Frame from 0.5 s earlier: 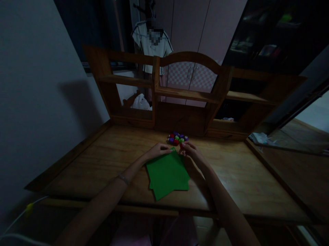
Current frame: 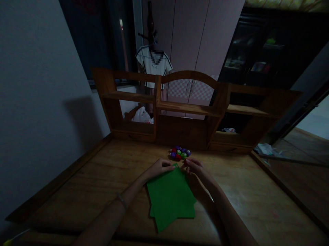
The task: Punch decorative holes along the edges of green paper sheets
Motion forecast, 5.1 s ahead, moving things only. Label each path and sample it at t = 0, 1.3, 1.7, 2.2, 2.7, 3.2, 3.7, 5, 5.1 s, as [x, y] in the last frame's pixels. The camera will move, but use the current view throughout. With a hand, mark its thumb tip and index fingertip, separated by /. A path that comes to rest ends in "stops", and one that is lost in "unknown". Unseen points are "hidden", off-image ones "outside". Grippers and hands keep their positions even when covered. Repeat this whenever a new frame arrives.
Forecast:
red craft punch: [187, 163] [181, 168] [183, 169] [183, 170] [182, 171] stops
right hand: [188, 161]/[185, 164] [183, 167]/[181, 173] [183, 171]/[182, 174] [181, 173]/[181, 175] [181, 175]/[180, 175] [180, 177]/[179, 175] [179, 178]/[180, 177] [179, 175]/[179, 175] [179, 174]/[179, 175]

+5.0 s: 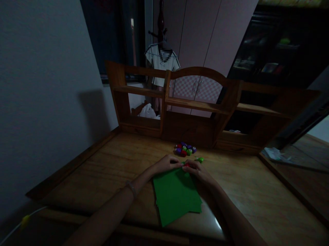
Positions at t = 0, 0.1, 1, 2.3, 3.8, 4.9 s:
red craft punch: [187, 165] [186, 165] [188, 163] [188, 165] [196, 154] [188, 160]
right hand: [185, 168]/[185, 169] [185, 168]/[185, 169] [187, 166]/[185, 167] [187, 170]/[188, 165] [199, 152]/[196, 156] [191, 160]/[189, 161]

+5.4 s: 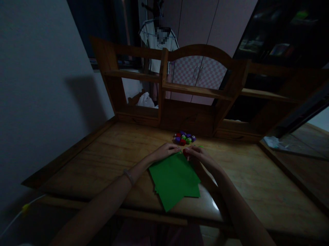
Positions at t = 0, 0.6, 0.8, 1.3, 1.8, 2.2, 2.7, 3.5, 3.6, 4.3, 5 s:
right hand: [188, 149]/[186, 153] [188, 149]/[186, 153] [188, 149]/[185, 153] [187, 150]/[186, 154] [186, 156]/[185, 156] [184, 160]/[183, 158] [183, 159]/[181, 158] [182, 159]/[180, 158] [182, 160]/[180, 158] [181, 157]/[180, 156] [183, 154]/[181, 153]

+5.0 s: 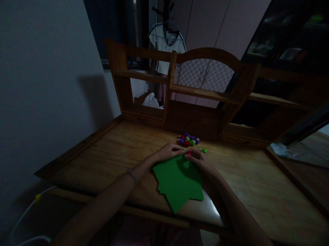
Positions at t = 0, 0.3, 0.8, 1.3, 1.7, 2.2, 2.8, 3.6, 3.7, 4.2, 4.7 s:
red craft punch: [189, 154] [189, 153] [189, 152] [189, 152] [188, 154] [188, 153] [188, 155] [188, 154] [188, 153] [191, 152] [199, 147]
left hand: [185, 152]/[181, 157] [185, 152]/[183, 157] [184, 159]/[183, 159] [183, 159]/[183, 159] [185, 160]/[183, 160] stops
right hand: [188, 156]/[185, 155] [188, 156]/[186, 153] [189, 155]/[186, 152] [190, 155]/[187, 151] [189, 154]/[187, 150] [191, 153]/[188, 149] [190, 158]/[187, 155] [190, 154]/[188, 151] [190, 154]/[188, 151] [193, 153]/[191, 149] [203, 144]/[199, 144]

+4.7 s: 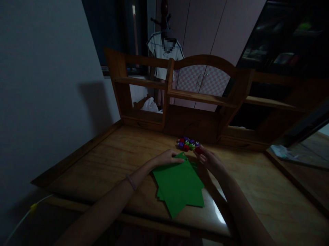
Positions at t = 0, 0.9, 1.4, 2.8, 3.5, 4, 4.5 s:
green paper sheet: [177, 182] [183, 155] [182, 149] [184, 157] [184, 158] [183, 156] hidden
red craft punch: [198, 150] [203, 147] [212, 143] hidden hidden hidden hidden
left hand: [184, 161]/[183, 165] [164, 129]/[179, 137] [178, 147]/[176, 148] [182, 151]/[181, 150] [181, 152]/[178, 154] [179, 149]/[177, 151] unknown
right hand: [202, 147]/[198, 148] [208, 144]/[204, 144] [211, 147]/[210, 140] [204, 151]/[204, 151] [206, 152]/[205, 152] [208, 147]/[205, 150] [209, 148]/[207, 150]

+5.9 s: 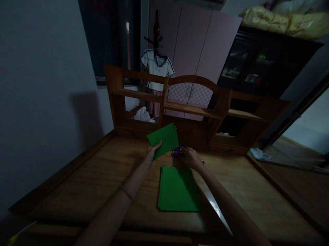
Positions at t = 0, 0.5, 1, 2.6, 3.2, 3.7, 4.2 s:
green paper sheet: [164, 141] [164, 141] [165, 141] hidden [176, 146] [170, 146] [172, 139]
purple craft punch: [176, 154] [180, 152] [185, 151] [196, 151] [189, 158] [195, 153] [192, 156]
right hand: [181, 157]/[180, 152] [174, 154]/[176, 151] [188, 152]/[187, 147] [198, 154]/[195, 150] [190, 161]/[189, 156] [199, 153]/[196, 152] [194, 156]/[192, 154]

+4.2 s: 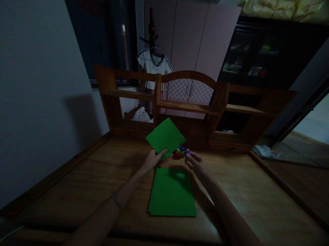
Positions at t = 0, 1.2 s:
green paper sheet: [166, 138] [172, 142]

